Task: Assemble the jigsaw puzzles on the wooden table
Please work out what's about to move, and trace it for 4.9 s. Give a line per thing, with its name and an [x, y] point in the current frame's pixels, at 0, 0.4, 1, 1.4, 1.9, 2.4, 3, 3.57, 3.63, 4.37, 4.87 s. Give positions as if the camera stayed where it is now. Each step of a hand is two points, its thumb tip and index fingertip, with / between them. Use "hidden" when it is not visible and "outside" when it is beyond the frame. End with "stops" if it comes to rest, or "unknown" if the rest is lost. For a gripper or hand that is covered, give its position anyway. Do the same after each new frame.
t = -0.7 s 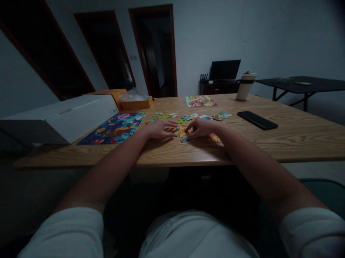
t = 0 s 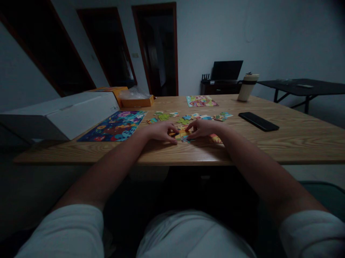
orange multicolored puzzle piece: [174, 133] [174, 134] [174, 134] [174, 135] [173, 132] [175, 131] [174, 129] [176, 127] [176, 127] [161, 129] [161, 129]
left hand: [178, 143]/[179, 136] [176, 144]/[180, 132] [173, 142]/[178, 131] [167, 140]/[170, 133] [173, 137]/[174, 129] [174, 134]/[177, 133] [176, 132]/[176, 127] [171, 129]/[177, 126] [171, 130]/[175, 126] [145, 124]/[145, 122] [152, 135]/[153, 127]
right hand: [188, 140]/[186, 131] [188, 139]/[186, 131] [188, 140]/[186, 131] [187, 140]/[186, 131] [188, 139]/[186, 131] [188, 139]/[186, 131] [188, 139]/[186, 132] [188, 139]/[186, 131] [188, 139]/[186, 131] [185, 136]/[188, 134] [208, 114]/[208, 112]

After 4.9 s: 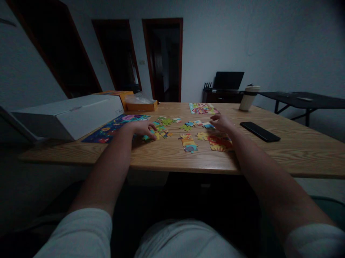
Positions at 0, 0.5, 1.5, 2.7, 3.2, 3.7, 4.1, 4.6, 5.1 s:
orange multicolored puzzle piece: [164, 134] [164, 134] [164, 134] [164, 134] [164, 134] [164, 134] [164, 134] [170, 136] [175, 138]
green puzzle piece: [189, 126] [192, 124] [232, 111] [219, 122] hidden hidden hidden hidden hidden
teal and green puzzle piece: [148, 135] [155, 131] [157, 131] [147, 114] [155, 115] [164, 119] [167, 127] stops
left hand: [155, 139]/[156, 132] [159, 128]/[160, 124] [158, 129]/[160, 126] [144, 111]/[145, 106] [152, 113]/[152, 108] [160, 118]/[161, 114] [156, 133]/[157, 128] [169, 141]/[172, 134] [173, 142]/[177, 133]
right hand: [211, 121]/[210, 120] [193, 127]/[195, 121] [234, 112]/[233, 114] [220, 124]/[221, 125] [220, 126]/[222, 126] [221, 126]/[222, 125] [198, 132]/[197, 128] [189, 149]/[186, 140] [188, 149]/[189, 141]

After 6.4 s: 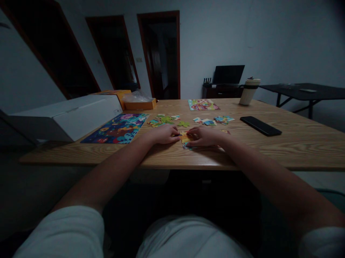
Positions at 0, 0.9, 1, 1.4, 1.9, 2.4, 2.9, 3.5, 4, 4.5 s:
left hand: [180, 140]/[180, 139] [151, 126]/[154, 124] [154, 127]/[154, 122] [158, 130]/[155, 127] [151, 129]/[154, 125] [153, 129]/[153, 122] [153, 129]/[155, 123] [163, 126]/[164, 121] [187, 134]/[187, 130] [186, 133]/[187, 130]
right hand: [188, 147]/[188, 139] [187, 144]/[186, 137] [188, 140]/[186, 135] [195, 126]/[194, 124] [202, 120]/[202, 121] [201, 122]/[201, 123] [204, 118]/[203, 119] [217, 106]/[218, 103] [213, 126]/[211, 122] unknown

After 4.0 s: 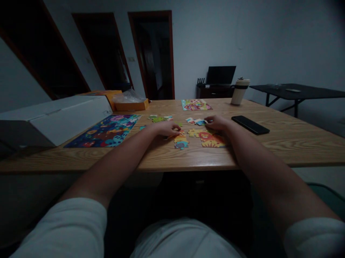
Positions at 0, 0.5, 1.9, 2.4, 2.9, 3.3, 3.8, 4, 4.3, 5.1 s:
green and orange puzzle piece: hidden hidden [217, 120] [218, 118] [218, 108] [210, 107] [179, 114] [168, 117] [167, 121] [168, 127]
left hand: [180, 135]/[180, 131] [179, 135]/[180, 131] [167, 125]/[168, 121] [167, 125]/[168, 121] [168, 124]/[169, 120] [170, 126]/[171, 122] [176, 118]/[177, 117] [169, 123]/[169, 120] [166, 127]/[167, 121] [168, 126]/[173, 114]

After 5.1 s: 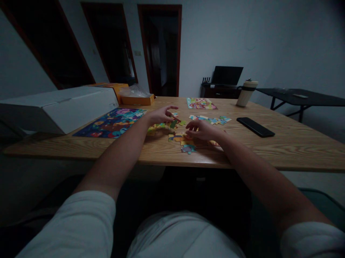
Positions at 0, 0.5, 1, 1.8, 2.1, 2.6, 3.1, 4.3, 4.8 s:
green and orange puzzle piece: [174, 123] [192, 117] [217, 123] [216, 128] [216, 130] [215, 127] [217, 129] [216, 133] hidden
blue puzzle piece: hidden hidden hidden hidden hidden hidden hidden [219, 122] [186, 117]
left hand: [174, 122]/[179, 111] [197, 115]/[195, 111] [221, 119]/[219, 117] [216, 130]/[219, 130] [214, 130]/[218, 131] [213, 130]/[217, 129] [212, 130]/[214, 125] [176, 134]/[177, 130] [187, 120]/[187, 117]
right hand: [187, 133]/[187, 131] [198, 116]/[196, 114] [226, 140]/[224, 136] [228, 142]/[223, 136] [228, 142]/[223, 137] [224, 135]/[220, 131] [226, 130]/[222, 128] [214, 115]/[216, 109] [193, 122]/[190, 115]

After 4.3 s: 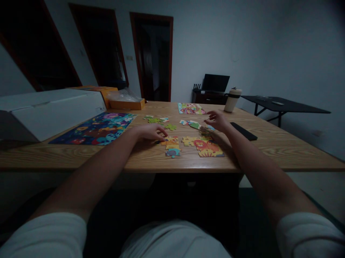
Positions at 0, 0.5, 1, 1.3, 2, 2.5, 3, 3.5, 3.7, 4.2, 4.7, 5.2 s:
blue puzzle piece: [208, 128] [176, 123] [181, 130] [180, 130] [187, 131] [186, 133] [186, 133] [186, 133] [187, 133] [187, 129] [187, 126] [171, 114]
left hand: [166, 140]/[168, 136] [177, 126]/[177, 122] [179, 130]/[177, 125] [179, 129]/[177, 126] [183, 136]/[185, 137] [183, 139]/[184, 140] [183, 140]/[185, 140] [183, 141]/[185, 137] [184, 146]/[187, 142] [184, 148]/[187, 144] [181, 134]/[184, 128] [169, 120]/[168, 114]
right hand: [204, 121]/[206, 115] [183, 127]/[180, 121] [183, 130]/[181, 124] [188, 124]/[186, 123] [190, 130]/[188, 131] [190, 134]/[189, 133] [190, 134]/[189, 134] [191, 131]/[189, 132] [190, 132]/[187, 128] [190, 130]/[187, 124] [191, 123]/[191, 118] [216, 108]/[215, 106]

